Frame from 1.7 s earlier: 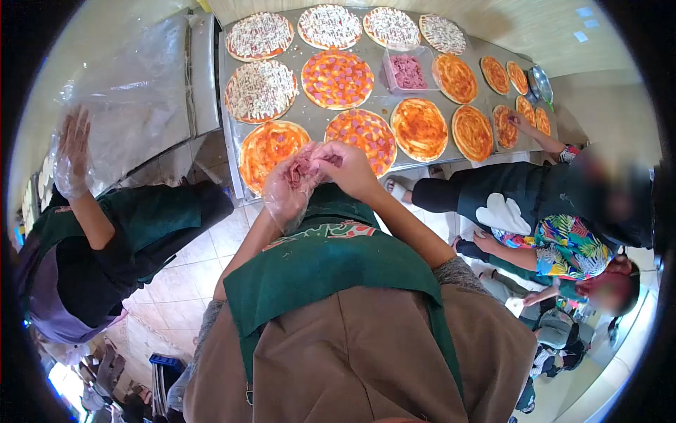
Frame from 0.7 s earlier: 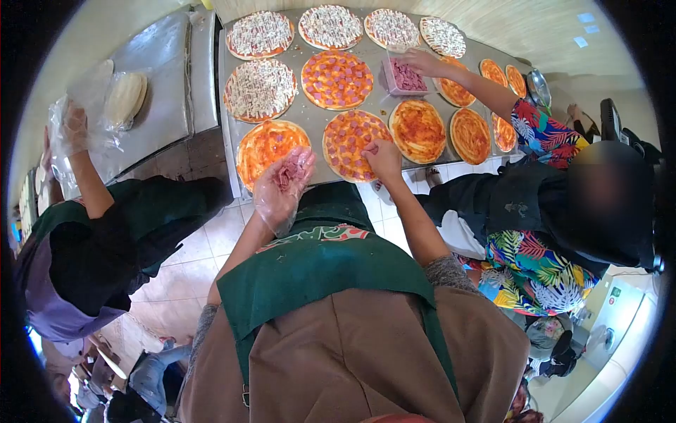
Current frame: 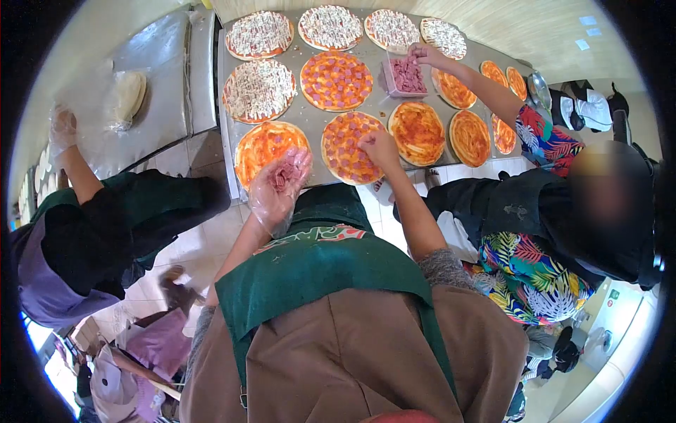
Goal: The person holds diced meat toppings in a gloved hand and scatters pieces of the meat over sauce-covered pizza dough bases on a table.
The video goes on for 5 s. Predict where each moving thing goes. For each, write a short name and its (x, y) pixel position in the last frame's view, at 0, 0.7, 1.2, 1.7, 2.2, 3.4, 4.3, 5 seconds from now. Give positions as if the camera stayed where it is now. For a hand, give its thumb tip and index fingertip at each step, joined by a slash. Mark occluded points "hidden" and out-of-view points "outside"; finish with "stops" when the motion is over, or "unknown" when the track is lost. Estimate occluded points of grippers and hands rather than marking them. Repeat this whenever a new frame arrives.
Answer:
handful of diced pink meat: (284, 177) (287, 179) (284, 190) (284, 187) (284, 189) (246, 218) (215, 243) (209, 264)
left hand: (277, 160)/(294, 149) (279, 166)/(296, 155) (276, 176)/(292, 165) (274, 175)/(291, 163) (274, 172)/(289, 168) (232, 213)/(239, 199) (207, 239)/(208, 232) (197, 263)/(195, 254)
right hand: (360, 146)/(365, 144) (367, 146)/(369, 143) (365, 149)/(369, 147) (367, 153)/(372, 151) (285, 189)/(284, 179) (244, 201)/(239, 200) (240, 172)/(241, 168) (241, 161)/(237, 158)

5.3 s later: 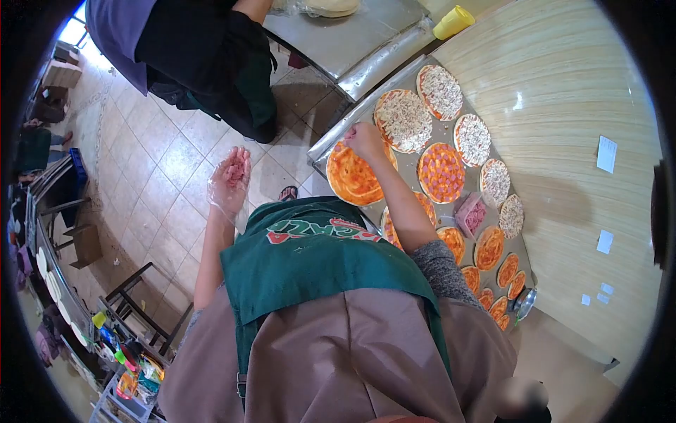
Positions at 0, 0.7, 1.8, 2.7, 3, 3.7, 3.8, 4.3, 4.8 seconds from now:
handful of diced pink meat: (235, 171) (237, 170) (233, 161) (239, 159) (245, 158) (266, 156) (274, 157) (308, 155) (316, 159)
left hand: (229, 156)/(238, 148) (232, 155)/(242, 146) (228, 147)/(238, 138) (234, 144)/(244, 137) (240, 142)/(251, 137) (264, 141)/(278, 136) (273, 140)/(287, 137) (306, 135)/(326, 135) (314, 136)/(334, 140)
right hand: (347, 141)/(351, 137) (355, 139)/(356, 137) (369, 135)/(369, 135) (384, 134)/(381, 134) (377, 139)/(379, 139) (393, 142)/(397, 140) (389, 139)/(398, 138) (350, 143)/(353, 139) (330, 152)/(327, 138)

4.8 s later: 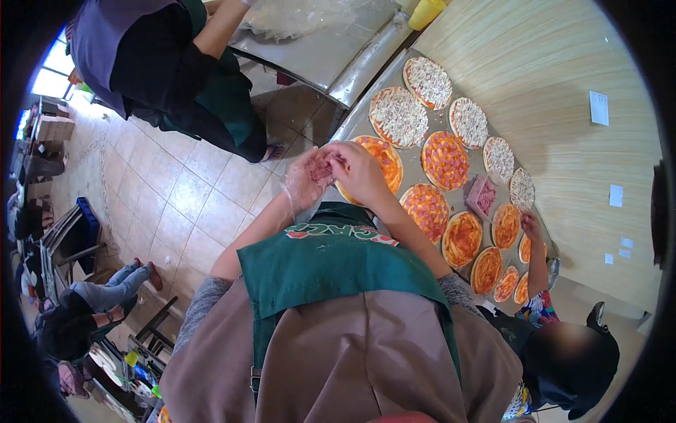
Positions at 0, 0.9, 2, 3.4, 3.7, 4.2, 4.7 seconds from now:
handful of diced pink meat: (322, 169) (284, 167) (278, 167) (273, 171) (276, 172) stops
left hand: (316, 148)/(336, 148) (279, 152)/(294, 146) (269, 152)/(285, 146) (267, 158)/(282, 151) (269, 158)/(285, 152) (270, 158)/(286, 152) (274, 159)/(290, 154)
right hand: (334, 161)/(329, 148) (370, 156)/(372, 155) (340, 167)/(345, 162) (353, 185)/(351, 183) (353, 187)/(354, 184) (351, 189)/(355, 184) (359, 195)/(358, 190)

